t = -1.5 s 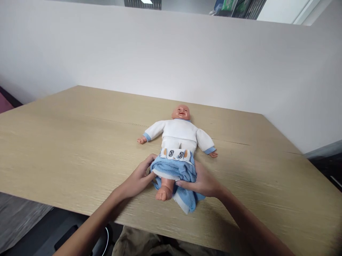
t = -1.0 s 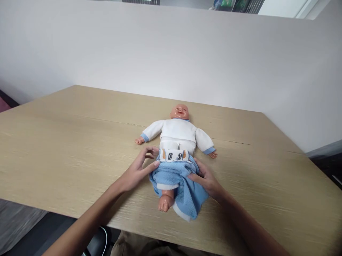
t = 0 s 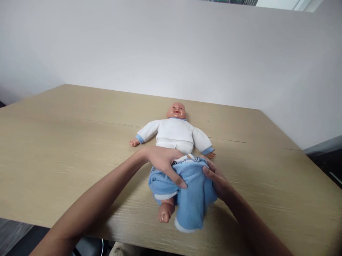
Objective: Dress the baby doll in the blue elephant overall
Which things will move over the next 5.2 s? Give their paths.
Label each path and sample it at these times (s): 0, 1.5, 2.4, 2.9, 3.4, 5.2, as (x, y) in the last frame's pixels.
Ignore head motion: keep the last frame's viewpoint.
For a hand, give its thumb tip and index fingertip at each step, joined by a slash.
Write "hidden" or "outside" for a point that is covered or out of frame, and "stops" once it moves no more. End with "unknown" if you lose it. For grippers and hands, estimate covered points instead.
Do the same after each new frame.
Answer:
blue elephant overall: (183, 184) (180, 180) (180, 190) (179, 194) (175, 198) (169, 176)
left hand: (183, 190)/(180, 179) (174, 197)/(187, 189) (178, 188)/(182, 178) (174, 190)/(178, 173) (170, 192)/(181, 174) unknown
right hand: (203, 167)/(195, 163) (201, 180)/(187, 174) (182, 197)/(185, 183) unknown

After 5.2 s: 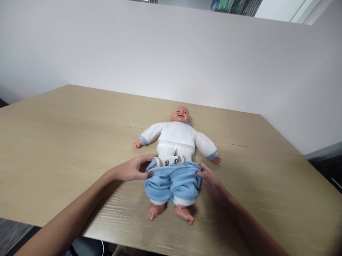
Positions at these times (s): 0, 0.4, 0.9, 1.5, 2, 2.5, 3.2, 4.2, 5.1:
baby doll: (177, 146) (177, 146) (178, 148) (176, 150) (176, 150) (177, 151) (178, 153) (179, 154) (176, 156)
blue elephant overall: (173, 179) (174, 176) (176, 168) (175, 171) (175, 165) (175, 167) (177, 170) (179, 171) (175, 172)
right hand: (196, 171)/(195, 169) (195, 171)/(193, 167) (192, 150)/(193, 148) (194, 150)/(191, 152) (191, 143)/(191, 143) (197, 154)/(192, 152) (199, 153)/(192, 146) unknown

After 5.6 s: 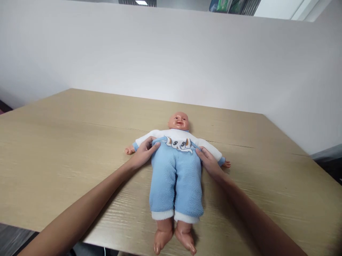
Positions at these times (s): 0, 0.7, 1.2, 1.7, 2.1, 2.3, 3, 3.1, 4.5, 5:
left hand: (160, 142)/(160, 144) (159, 143)/(163, 143) (161, 144)/(162, 146) (157, 138)/(156, 136) (156, 140)/(156, 138) (157, 140)/(157, 139) (155, 149)/(153, 146) (152, 148)/(149, 146) unknown
right hand: (195, 148)/(194, 151) (198, 147)/(194, 145) (197, 150)/(198, 154) (193, 133)/(194, 136) (156, 134)/(153, 130) (151, 137)/(149, 139) (164, 132)/(157, 127) (162, 133)/(156, 129) (173, 136)/(178, 136) (174, 135)/(177, 134)

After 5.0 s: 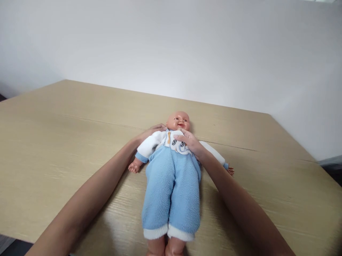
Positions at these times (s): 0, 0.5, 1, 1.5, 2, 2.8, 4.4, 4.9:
left hand: (169, 126)/(169, 128) (164, 135)/(160, 135) (160, 138)/(164, 133) (198, 147)/(196, 140) (199, 150)/(203, 146) (194, 140)/(189, 142) (190, 135)/(191, 133) (190, 138)/(192, 137)
right hand: (172, 136)/(176, 135) (172, 134)/(176, 134) (196, 148)/(198, 147) (218, 170)/(221, 158) (216, 143)/(219, 136) unknown

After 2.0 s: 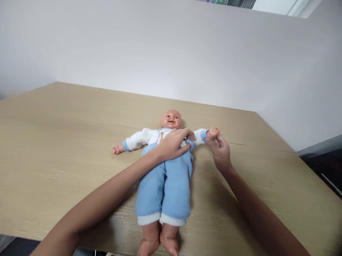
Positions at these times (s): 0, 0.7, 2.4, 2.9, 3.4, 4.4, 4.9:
left hand: (190, 143)/(193, 140) (185, 136)/(181, 138) (182, 131)/(183, 130) (183, 134)/(184, 133) (183, 135)/(184, 134) (149, 143)/(148, 144) (148, 144)/(148, 148)

